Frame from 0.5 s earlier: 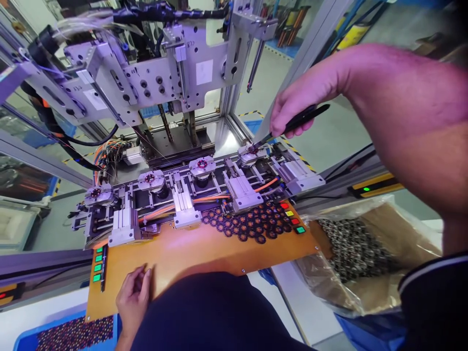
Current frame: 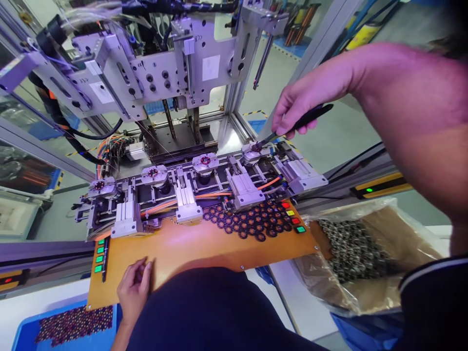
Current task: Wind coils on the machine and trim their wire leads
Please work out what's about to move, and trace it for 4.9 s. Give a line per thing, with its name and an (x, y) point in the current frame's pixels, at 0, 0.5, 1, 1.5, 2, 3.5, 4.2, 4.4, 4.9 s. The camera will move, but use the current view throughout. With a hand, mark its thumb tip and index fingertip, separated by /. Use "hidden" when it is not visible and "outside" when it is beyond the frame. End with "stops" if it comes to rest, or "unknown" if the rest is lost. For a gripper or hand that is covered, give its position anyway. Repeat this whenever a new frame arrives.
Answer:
black-handled wire cutters: (285, 129) (187, 275) (186, 247) stops
copper-wound stator: (99, 185) (99, 185) (99, 185) (96, 197) (111, 190) (133, 288) (141, 267) stops
copper-wound stator: (153, 173) (153, 173) (153, 173) (152, 181) (157, 176) (162, 284) (155, 261) stops
left hand: (150, 267)/(146, 261) (175, 279)/(176, 269) (181, 275)/(178, 261) (96, 211)/(90, 206) (106, 199)/(108, 194) (134, 292)/(139, 287) (164, 204)/(162, 186) (200, 173)/(199, 162) (199, 181)/(205, 164)
right hand: (270, 120)/(277, 133) (195, 281)/(188, 279) (194, 251)/(198, 249) (156, 201)/(157, 199) (158, 187)/(157, 184) (162, 284)/(163, 288) (257, 159)/(257, 158) (256, 155)/(256, 147) (249, 160)/(249, 154)

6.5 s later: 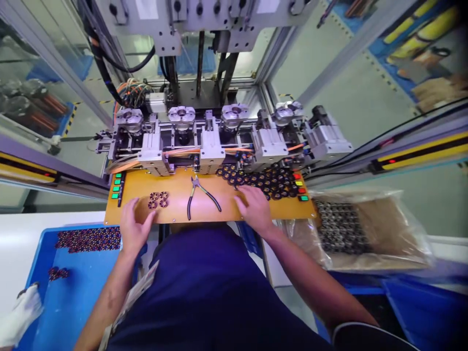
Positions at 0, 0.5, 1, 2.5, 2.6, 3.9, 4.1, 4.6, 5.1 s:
bare black stator core: hidden (241, 183) (196, 210) (127, 120) (127, 120) hidden hidden (124, 115) (124, 115)
bare black stator core: hidden hidden hidden hidden hidden hidden (262, 188) (236, 197) (185, 205)
left hand: (154, 211)/(142, 198) (165, 208)/(159, 193) (199, 219)/(200, 201) (143, 204)/(142, 197) (143, 203)/(143, 197) (142, 132)/(131, 117) (140, 128)/(126, 112) (206, 215)/(207, 195) (185, 211)/(190, 193)
right hand: (234, 197)/(230, 190) (237, 190)/(235, 191) (202, 216)/(197, 216) (128, 121)/(132, 125) (127, 122)/(133, 126) (257, 180)/(249, 162) (262, 195)/(255, 187) (241, 203)/(235, 202) (193, 210)/(187, 210)

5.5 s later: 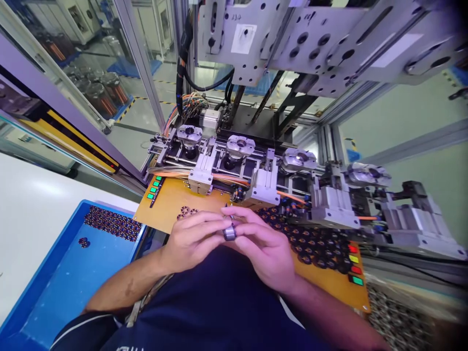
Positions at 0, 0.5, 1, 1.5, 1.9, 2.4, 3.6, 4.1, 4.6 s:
bare black stator core: (230, 233) (244, 131) (242, 138) (240, 141) (247, 136) stops
bare black stator core: hidden hidden hidden hidden hidden hidden (253, 247) (315, 146) (308, 148)
left hand: (225, 239)/(236, 222) (179, 208)/(173, 195) (180, 209)/(173, 196) (182, 209)/(175, 196) (186, 194)/(183, 173) (244, 165)/(247, 144) (246, 254)/(258, 233) (184, 219)/(181, 202) (187, 214)/(188, 199)
right hand: (233, 239)/(227, 240) (248, 133)/(243, 138) (245, 141)/(241, 145) (255, 152)/(238, 148) (306, 169)/(288, 152) (314, 272)/(309, 258) (259, 249)/(255, 250) (320, 149)/(310, 153) (313, 151)/(303, 153)

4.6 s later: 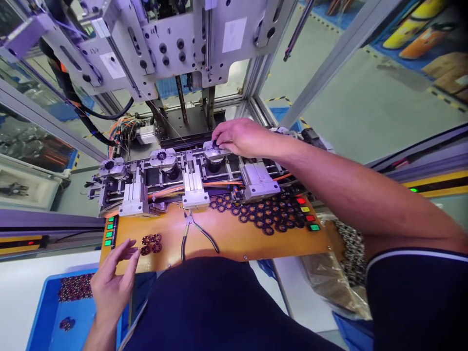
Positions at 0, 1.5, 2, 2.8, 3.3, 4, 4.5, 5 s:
bare black stator core: hidden hidden (251, 249) (199, 276) (286, 120) (277, 127) (278, 130) (276, 134)
left hand: (137, 255)/(130, 241) (226, 165)/(226, 137) (227, 277)/(231, 251) (203, 282)/(197, 265) unknown
right hand: (219, 146)/(216, 149) (287, 250)/(280, 240) (255, 255)/(252, 255) (198, 286)/(196, 285) (289, 124)/(282, 126) (283, 130)/(275, 131) (290, 131)/(273, 133) (305, 134)/(278, 130)

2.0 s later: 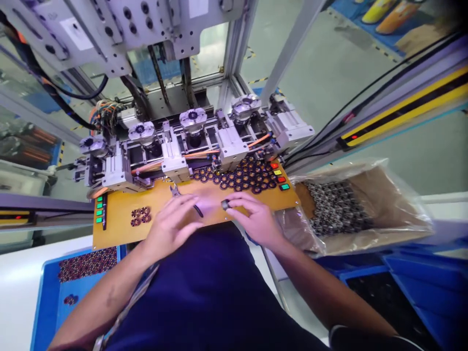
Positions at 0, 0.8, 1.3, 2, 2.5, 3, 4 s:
bare black stator core: (225, 205) (175, 222) (250, 86) (246, 95) (247, 99) (246, 103) (246, 103)
left hand: (201, 224)/(202, 199) (180, 228)/(171, 209) unknown
right hand: (227, 208)/(226, 209) (172, 224)/(172, 228) (251, 88)/(246, 91) (250, 97)/(243, 99) (256, 97)/(242, 102) (269, 99)/(246, 97) (212, 124)/(192, 120)

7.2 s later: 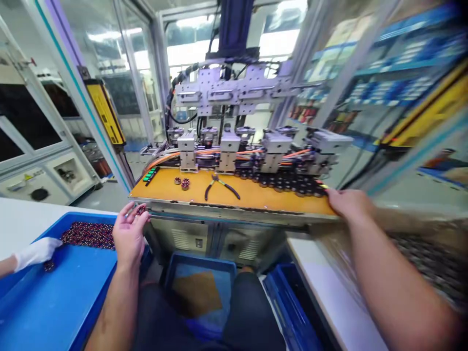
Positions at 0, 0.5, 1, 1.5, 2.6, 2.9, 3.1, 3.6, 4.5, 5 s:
copper-wound stator: (140, 211) (177, 264) (199, 269) (188, 298) (202, 310) (205, 313) (202, 316) (218, 337) (212, 337) (213, 341)
left hand: (151, 212)/(136, 204) (188, 272)/(171, 244) (203, 281)/(189, 252) (198, 306)/(178, 278) (204, 329)/(199, 303) (211, 344)/(208, 302) (206, 333)/(204, 304) outside/(218, 323) outside/(212, 323) outside/(217, 324)
right hand: (323, 175)/(325, 172) (335, 183)/(339, 185) (240, 264)/(233, 243) outside (221, 309)/(223, 324) (208, 308)/(217, 324) (216, 315)/(228, 333) (203, 320)/(213, 327) (221, 330)/outside (223, 346)/outside

